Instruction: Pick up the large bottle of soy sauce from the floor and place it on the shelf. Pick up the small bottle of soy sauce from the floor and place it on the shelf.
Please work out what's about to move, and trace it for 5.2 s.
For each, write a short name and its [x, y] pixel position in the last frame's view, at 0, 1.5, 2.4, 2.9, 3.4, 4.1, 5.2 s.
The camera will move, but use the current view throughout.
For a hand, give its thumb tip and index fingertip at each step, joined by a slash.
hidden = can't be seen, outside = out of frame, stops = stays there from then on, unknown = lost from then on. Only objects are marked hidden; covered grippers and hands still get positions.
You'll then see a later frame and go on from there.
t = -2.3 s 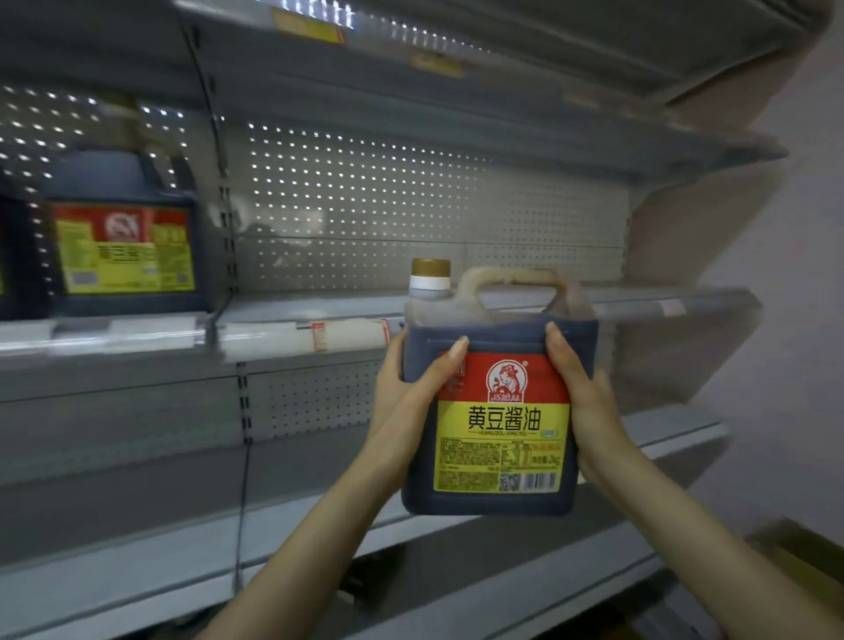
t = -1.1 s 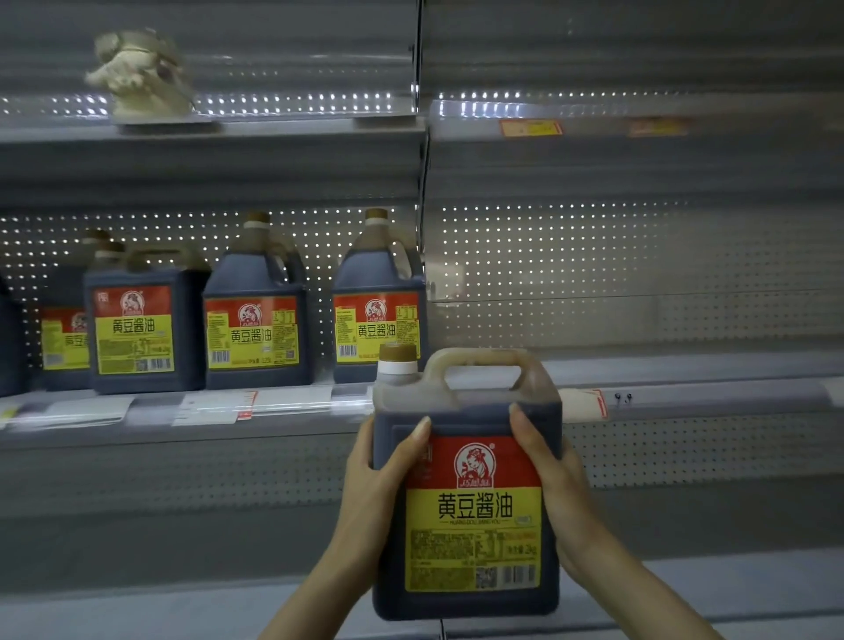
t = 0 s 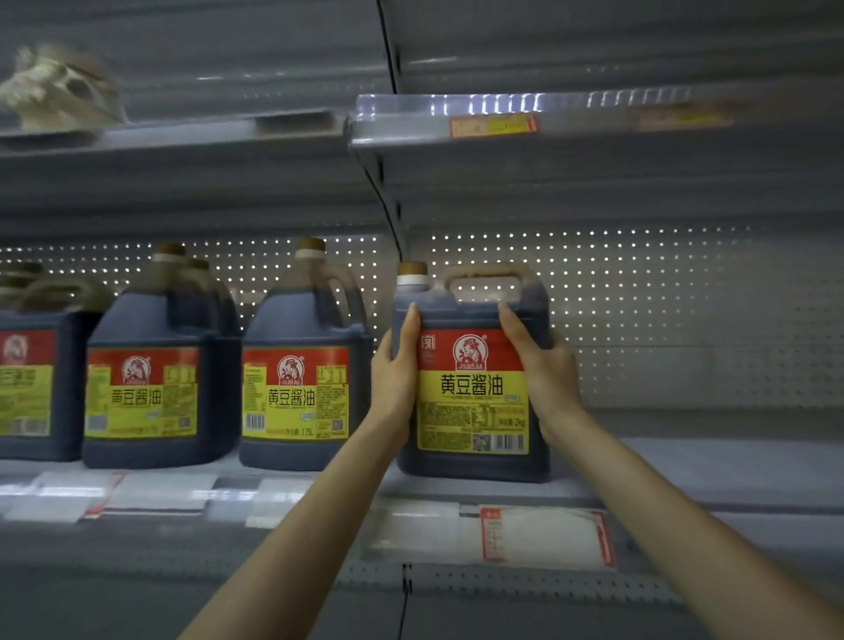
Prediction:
large gold-capped soy sauce jug: [472, 377] [498, 374] stops
left hand: [418, 313]/[431, 328] [472, 468]/[463, 381] outside unknown
right hand: [497, 317]/[496, 334] [613, 496]/[660, 416] unknown

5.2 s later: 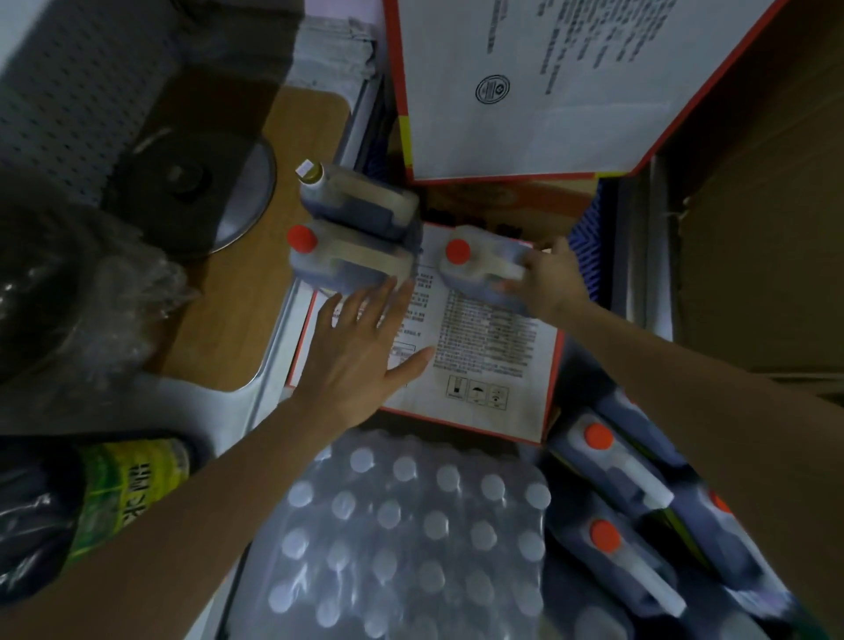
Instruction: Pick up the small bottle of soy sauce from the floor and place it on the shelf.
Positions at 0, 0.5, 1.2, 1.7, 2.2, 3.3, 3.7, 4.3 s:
red-capped soy sauce jug: [493, 271] [496, 373] [508, 464] hidden hidden hidden hidden hidden
left hand: [429, 340]/[399, 298] [452, 429]/[409, 355] [480, 558]/[421, 389] unknown
right hand: [493, 281]/[519, 265] [504, 380]/[522, 364] [560, 482]/[607, 446] unknown

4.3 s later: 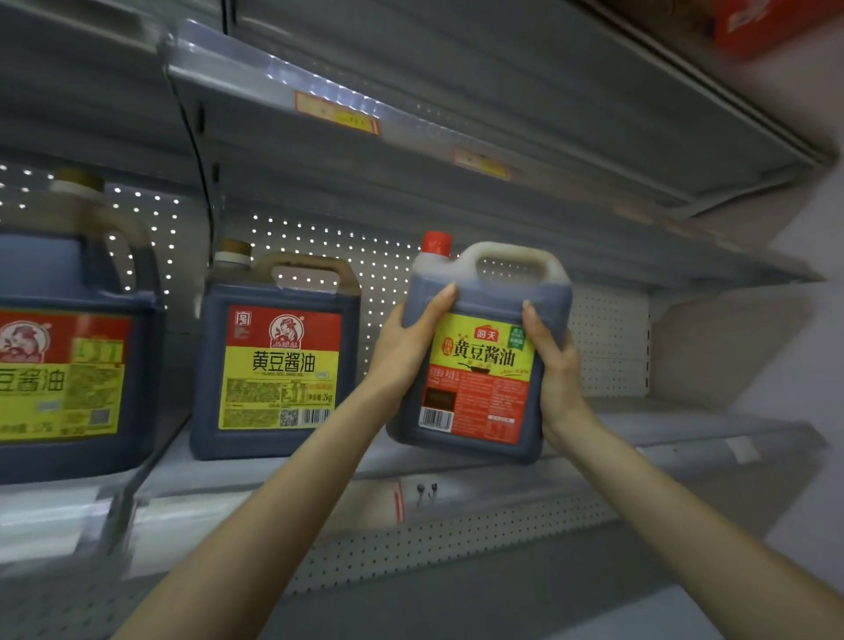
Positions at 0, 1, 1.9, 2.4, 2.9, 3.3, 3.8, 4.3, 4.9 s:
red-capped soy sauce jug: [480, 359] [426, 365] stops
left hand: [457, 292]/[443, 305] [400, 320]/[371, 312] [591, 449]/[556, 389] outside/[766, 531] outside outside outside outside outside
right hand: [514, 315]/[513, 318] [448, 332]/[447, 339] [791, 465]/[752, 391] outside outside outside outside outside outside

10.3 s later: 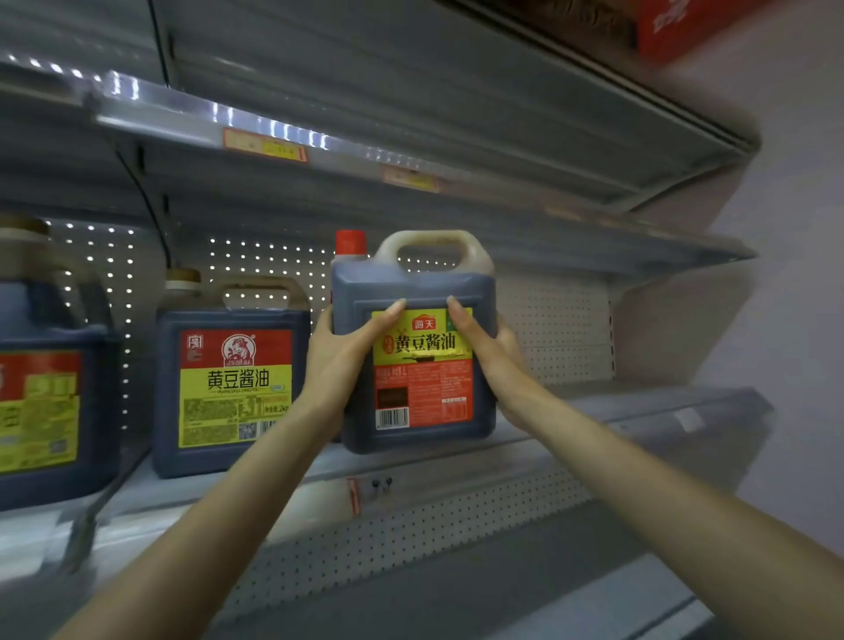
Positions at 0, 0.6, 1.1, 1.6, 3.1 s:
red-capped soy sauce jug: [414, 348] [405, 368] [407, 369] [410, 367] hidden
left hand: [405, 313]/[373, 297] [399, 338]/[367, 329] [396, 336]/[358, 323] [416, 376]/[383, 322] outside/[711, 595]
right hand: [445, 309]/[445, 306] [427, 333]/[426, 339] [436, 342]/[431, 343] [444, 403]/[470, 357] outside

